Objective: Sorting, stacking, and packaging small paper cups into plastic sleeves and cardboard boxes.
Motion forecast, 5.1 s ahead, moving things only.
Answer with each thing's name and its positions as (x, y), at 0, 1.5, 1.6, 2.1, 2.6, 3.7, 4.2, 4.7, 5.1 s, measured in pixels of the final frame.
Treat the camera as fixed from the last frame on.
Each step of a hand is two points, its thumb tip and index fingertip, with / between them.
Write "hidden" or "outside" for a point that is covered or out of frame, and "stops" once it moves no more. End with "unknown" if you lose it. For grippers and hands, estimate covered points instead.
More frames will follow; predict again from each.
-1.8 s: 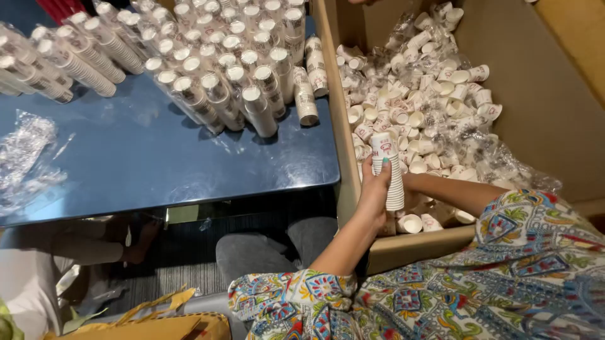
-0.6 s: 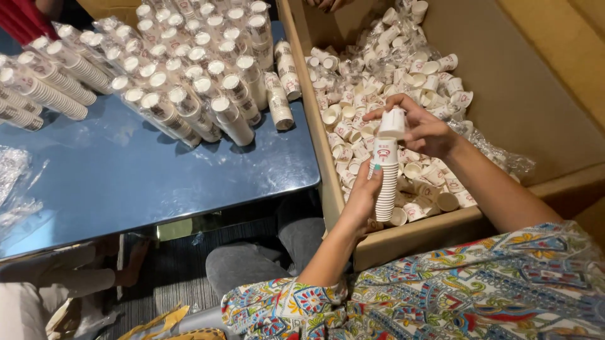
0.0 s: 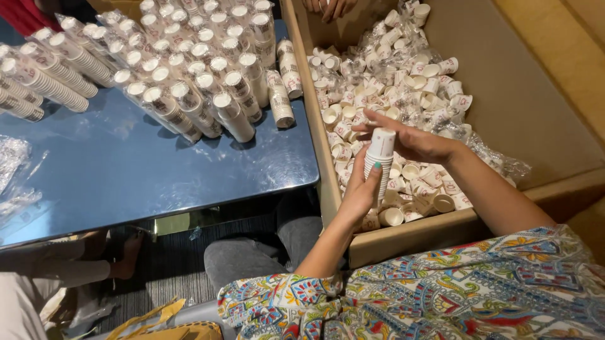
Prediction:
tall stack of paper cups: (378, 168) (262, 148) (262, 148) (271, 154) (270, 155) (261, 147) (269, 149) (262, 152) (270, 152)
small white paper cup: hidden hidden (349, 121) (287, 107) (278, 140) hidden hidden hidden hidden
few nested paper cups: hidden hidden hidden hidden hidden hidden hidden (282, 137) (289, 119)
left hand: (377, 164)/(369, 143) (285, 160)/(256, 143) (284, 161)/(257, 142) (290, 163)/(266, 143) (292, 161)/(273, 141) (287, 159)/(263, 138) (292, 161)/(268, 139) (291, 164)/(263, 144) (292, 163)/(267, 143)
right hand: (399, 139)/(362, 120) (344, 125)/(348, 122) (346, 116)/(348, 116) (288, 114)/(282, 97) (281, 160)/(263, 157) (356, 131)/(348, 122) (345, 146)/(339, 132) (287, 147)/(281, 125) (292, 138)/(281, 115)

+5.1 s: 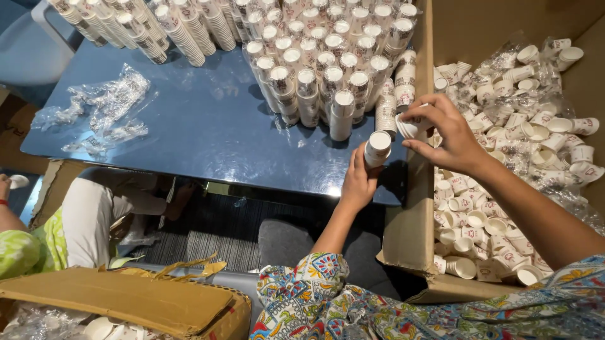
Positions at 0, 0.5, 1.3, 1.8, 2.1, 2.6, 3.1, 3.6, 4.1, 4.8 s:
tall stack of paper cups: (376, 151) (377, 155) (367, 144) (372, 139) stops
clear printed plastic sleeve: hidden hidden hidden (511, 179) (499, 170) (485, 147) (480, 211) (438, 217) (413, 192) (391, 93)
few nested paper cups: (409, 126) (382, 144) hidden hidden hidden hidden hidden hidden hidden hidden
left hand: (380, 168)/(364, 141) (380, 168)/(365, 140) (375, 163)/(355, 136) (377, 161)/(342, 138) (367, 160)/(337, 139) (445, 169)/(445, 145) (431, 162)/(436, 161) (401, 170)/(402, 166) (363, 141)/(370, 145) (346, 108)/(347, 121)
right hand: (404, 145)/(404, 119) (381, 158)/(370, 142) (547, 139)/(565, 122) (510, 186)/(510, 169) (507, 172)/(511, 161) (502, 172)/(500, 158) (477, 156)/(448, 144) (428, 157)/(429, 157) (393, 136)/(397, 137) (376, 96)/(377, 90)

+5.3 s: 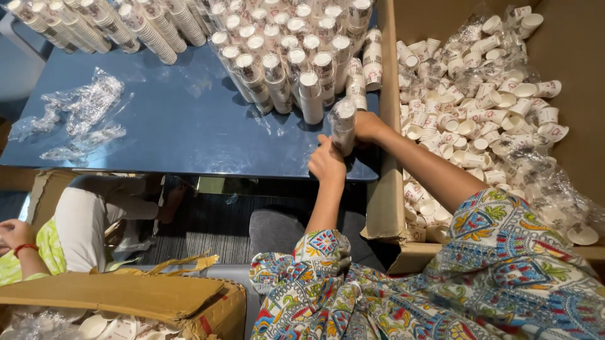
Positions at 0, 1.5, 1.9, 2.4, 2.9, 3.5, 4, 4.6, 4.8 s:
tall stack of paper cups: (344, 127) (403, 200) (402, 200) (387, 193) (369, 179) (373, 144) (348, 145) (351, 155) (354, 159)
clear printed plastic sleeve: (342, 121) (400, 195) (397, 197) (383, 193) (366, 180) (371, 145) (346, 145) (350, 155) (353, 159)
left hand: (332, 139)/(325, 145) (383, 164)/(382, 143) (410, 174)/(402, 138) (388, 159)/(394, 134) (371, 143)/(382, 129) (394, 156)/(376, 139) (377, 155)/(359, 140) (384, 162)/(362, 138) (390, 163)/(368, 136)
right hand: (345, 139)/(351, 136) (416, 134)/(415, 140) (425, 124)/(422, 131) (412, 132)/(403, 132) (412, 127)/(400, 137) (401, 132)/(390, 139) (397, 136)/(375, 142) (396, 144)/(383, 146) (398, 142)/(385, 143)

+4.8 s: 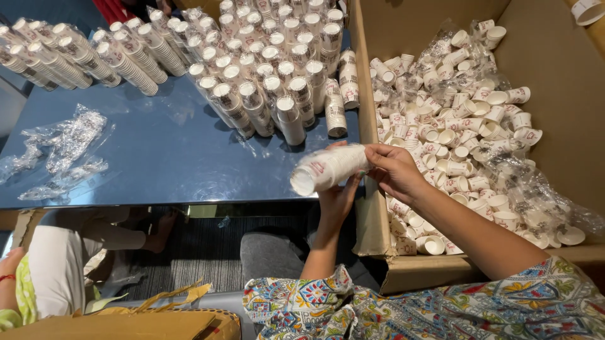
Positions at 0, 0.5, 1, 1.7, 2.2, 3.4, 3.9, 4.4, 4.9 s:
tall stack of paper cups: (330, 169) (381, 206) (363, 207) (363, 184) (331, 170) (262, 132) stops
clear printed plastic sleeve: (330, 169) (381, 206) (363, 207) (363, 184) (331, 170) (262, 132) stops
left hand: (364, 171)/(340, 146) (345, 158)/(352, 159) (336, 154)/(349, 161) (334, 154)/(339, 144) (365, 168)/(341, 148) (431, 183)/(407, 149) (432, 220)/(424, 214) (438, 217)/(420, 176) (432, 176)/(422, 164)
right hand: (371, 149)/(359, 151) (371, 149)/(362, 153) (364, 153)/(359, 154) (374, 143)/(362, 152) (373, 144)/(354, 149) (433, 160)/(431, 149) (405, 211)/(397, 197) (412, 200)/(398, 195) (432, 197)/(412, 168)

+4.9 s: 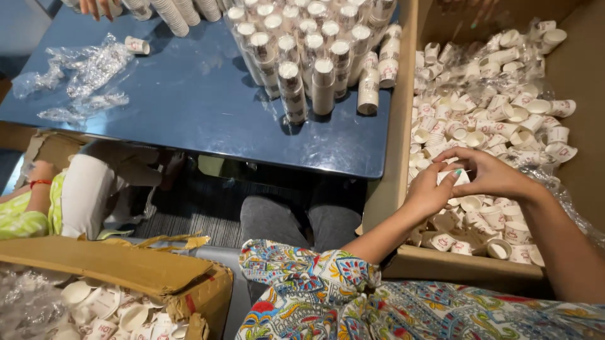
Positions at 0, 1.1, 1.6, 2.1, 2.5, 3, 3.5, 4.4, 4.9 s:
short stack of paper cups: (453, 179) (444, 166) (455, 181) (449, 188) (448, 188) (438, 173) (435, 176) (439, 172) (445, 177)
small white paper cup: hidden hidden hidden hidden hidden (474, 152) (487, 143) hidden hidden
left hand: (454, 175)/(445, 163) (446, 164)/(441, 157) (453, 179)/(450, 169) (445, 184)/(445, 174) (447, 183)/(448, 173) (428, 176)/(430, 164) (429, 174)/(432, 161) (432, 170)/(437, 161) (440, 172)/(443, 163)
right hand: (451, 196)/(435, 165) (376, 136)/(371, 121) (456, 208)/(453, 201) (426, 211)/(418, 204) (429, 218)/(423, 211) (477, 166)/(477, 144) (494, 154)/(494, 132) (428, 209)/(428, 203) (444, 199)/(435, 187)

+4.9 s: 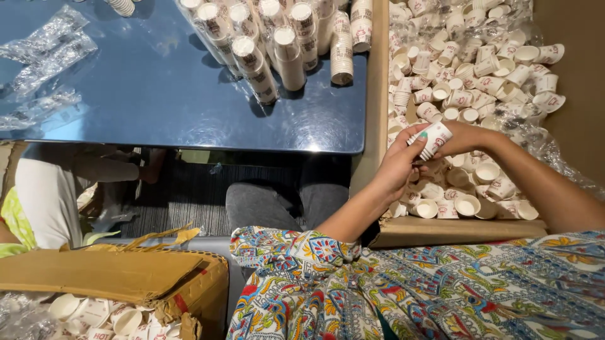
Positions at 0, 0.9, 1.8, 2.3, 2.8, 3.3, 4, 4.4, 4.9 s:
small white paper cup: hidden hidden hidden hidden (438, 123) (448, 131) (440, 128) stops
left hand: (424, 136)/(429, 126) (418, 140)/(423, 129) (421, 139)/(424, 129) (419, 139)/(423, 130) (412, 133)/(418, 129) (426, 137)/(441, 144) (421, 134)/(430, 140) stops
right hand: (431, 164)/(422, 152) (450, 139)/(434, 114) (435, 202)/(420, 187) (424, 152)/(408, 143) (437, 134)/(421, 104) (457, 122)/(418, 106) (422, 187)/(412, 182) (440, 133)/(437, 126) (438, 117)/(447, 116)

